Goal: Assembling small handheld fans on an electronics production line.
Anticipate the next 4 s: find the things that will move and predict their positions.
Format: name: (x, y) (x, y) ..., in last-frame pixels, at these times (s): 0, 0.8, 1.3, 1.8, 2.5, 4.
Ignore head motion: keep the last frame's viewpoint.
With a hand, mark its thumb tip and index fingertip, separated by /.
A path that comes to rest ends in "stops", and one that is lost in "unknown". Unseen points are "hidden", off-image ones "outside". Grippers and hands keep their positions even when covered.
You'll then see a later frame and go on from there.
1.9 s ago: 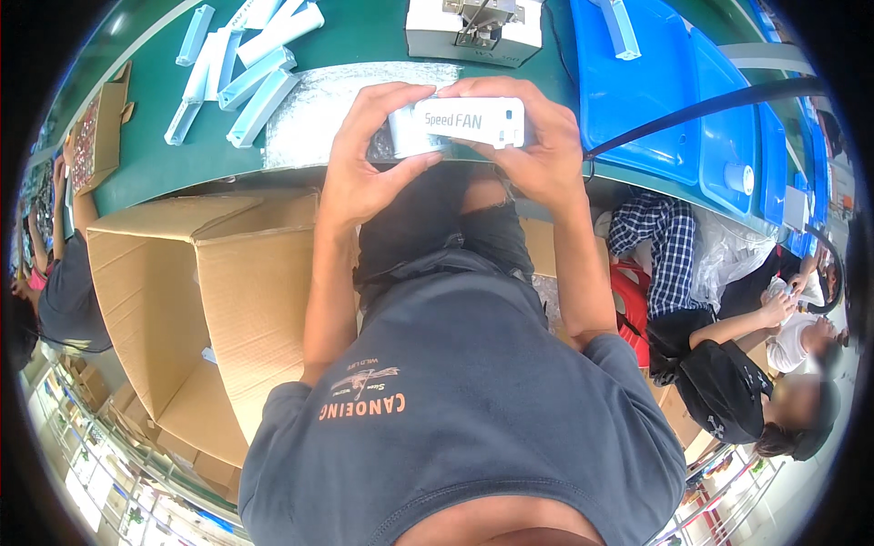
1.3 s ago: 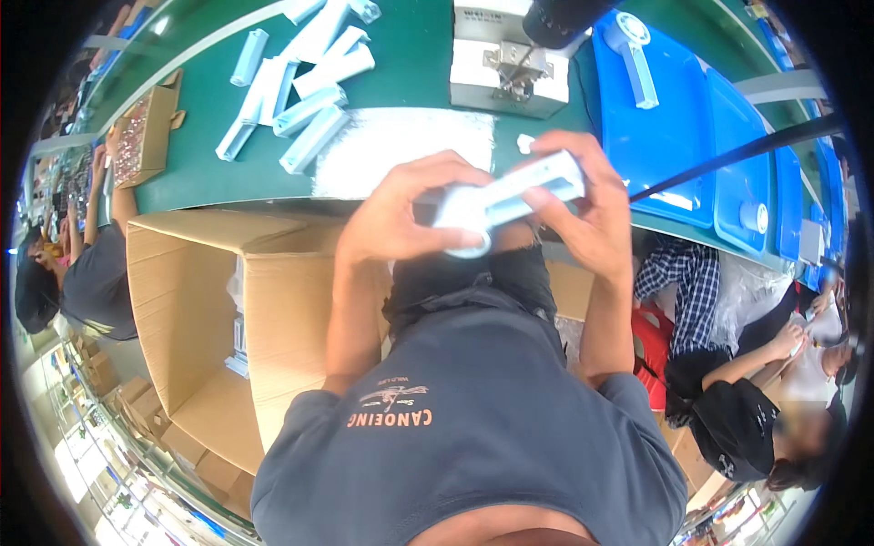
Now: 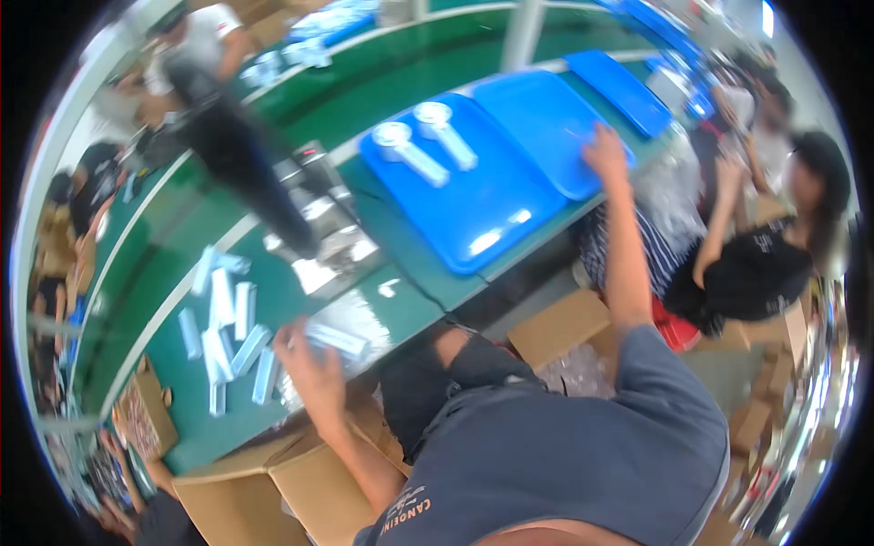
light blue fan handle shell: (335, 340) (280, 348) (293, 344) (333, 309) (356, 321) (316, 312)
round light blue fan head: hidden (368, 369) (360, 348) (353, 342) (345, 349) (331, 336)
black electric screwdriver: (243, 147) (243, 147) (243, 147) (243, 147) (243, 147) (382, 163)
left hand: (321, 352)/(298, 315) (276, 350)/(287, 332) (303, 339)/(299, 327) (366, 333)/(340, 313) (375, 347)/(334, 319) (349, 334)/(313, 319)
right hand: (582, 140)/(591, 118) (369, 376)/(354, 346) (363, 364)/(354, 327) (348, 335)/(324, 300) (363, 330)/(333, 312) (289, 172)/(241, 164)

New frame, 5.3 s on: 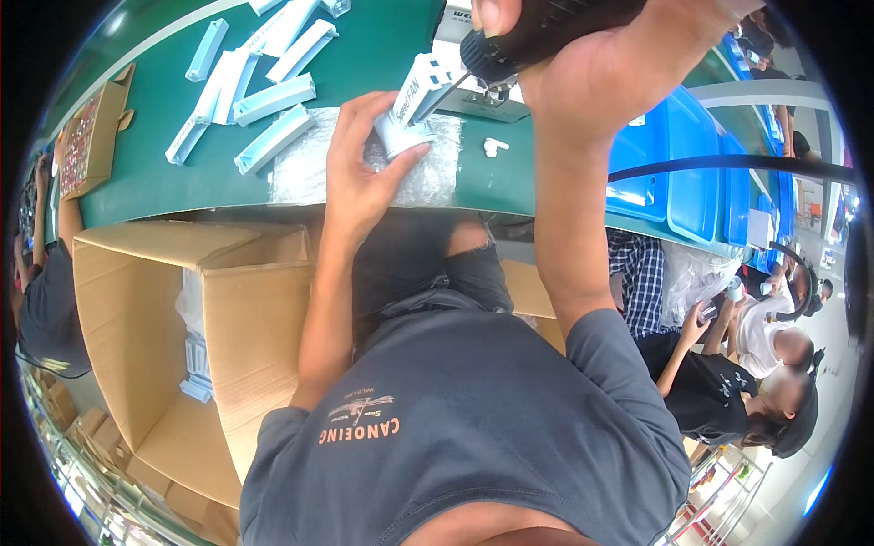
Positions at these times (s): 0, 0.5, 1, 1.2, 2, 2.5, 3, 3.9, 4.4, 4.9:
light blue fan handle shell: (425, 87) (425, 90) (431, 93) (449, 96) (443, 94) (440, 97) (443, 96) (440, 86) (442, 91) (310, 30)
round light blue fan head: (404, 136) (405, 135) (421, 138) (428, 138) (427, 138) (427, 137) (428, 137) (424, 134) (425, 135) (369, 82)
black electric screwdriver: (546, 27) (532, 31) (631, 38) (583, 27) (556, 49) (512, 45) (574, 24) (521, 40) (502, 30) (718, 131)
left hand: (421, 148)/(400, 98) (422, 149)/(402, 99) (435, 152)/(415, 102) (440, 154)/(422, 102) (439, 155)/(419, 103) (439, 155)/(422, 103) (438, 153)/(421, 102) (439, 152)/(419, 101) (438, 152)/(421, 101) (364, 77)/(350, 54)

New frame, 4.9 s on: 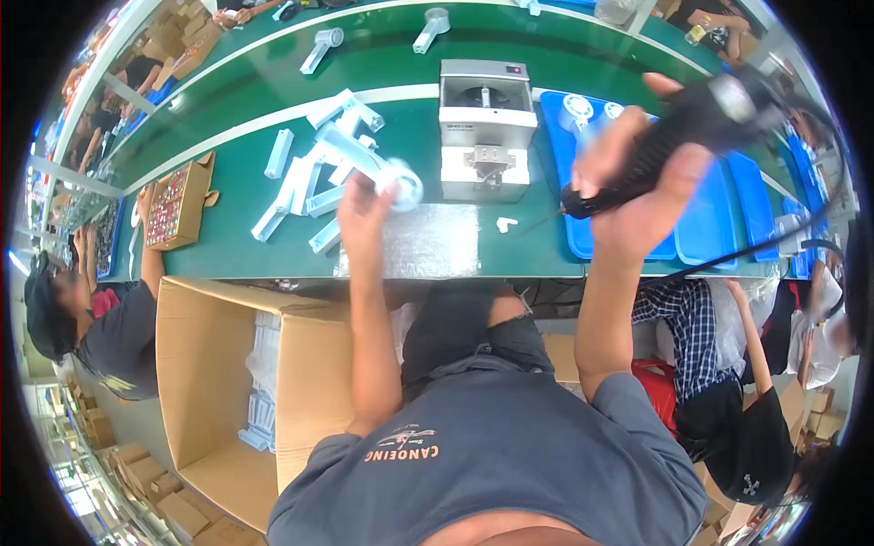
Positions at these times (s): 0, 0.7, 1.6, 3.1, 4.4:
light blue handheld fan: (580, 123) (580, 123) (507, 327) (433, 200) (434, 200)
light blue fan handle shell: (350, 150) (382, 57) stops
round light blue fan head: (400, 184) (383, 67) stops
black electric screwdriver: (669, 142) (437, 35) (437, 35) (525, 102) (574, 105)
left hand: (395, 181)/(383, 164) (367, 68)/(368, 61) (489, 362)/(518, 314) (454, 235)/(430, 195) (457, 233)/(432, 195)
right hand: (678, 141)/(645, 74) (591, 128)/(602, 120) (521, 357)/(505, 316) (516, 28)/(516, 4) (536, 38)/(542, 1)

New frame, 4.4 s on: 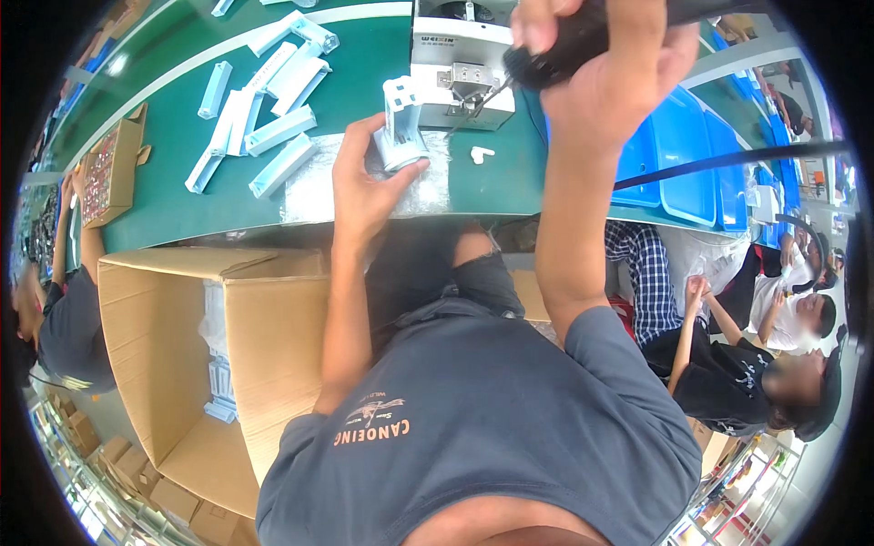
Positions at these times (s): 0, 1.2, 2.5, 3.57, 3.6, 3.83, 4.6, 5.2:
black electric screwdriver: (580, 38) (466, 56) (693, 6) (542, 36) (542, 39) (488, 52) (461, 61) (519, 27)

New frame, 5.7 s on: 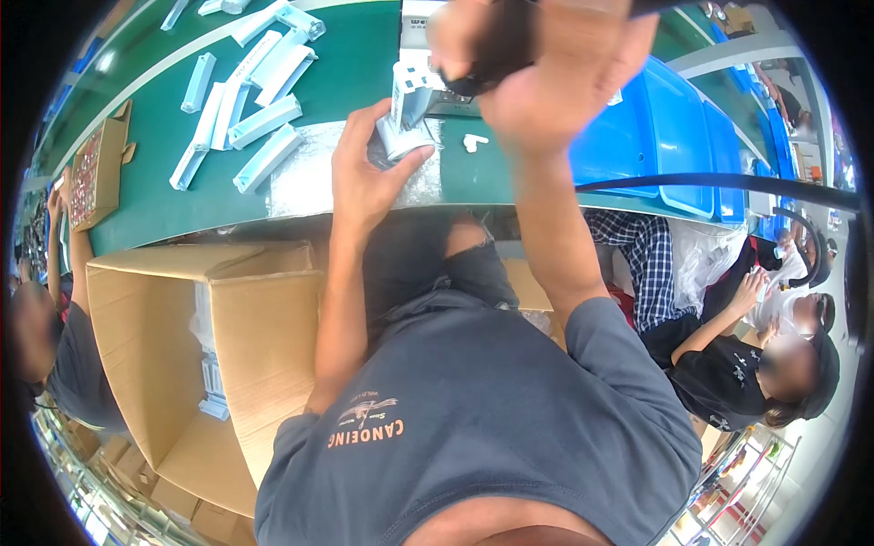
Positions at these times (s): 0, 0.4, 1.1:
black electric screwdriver: (503, 44) (472, 40) outside

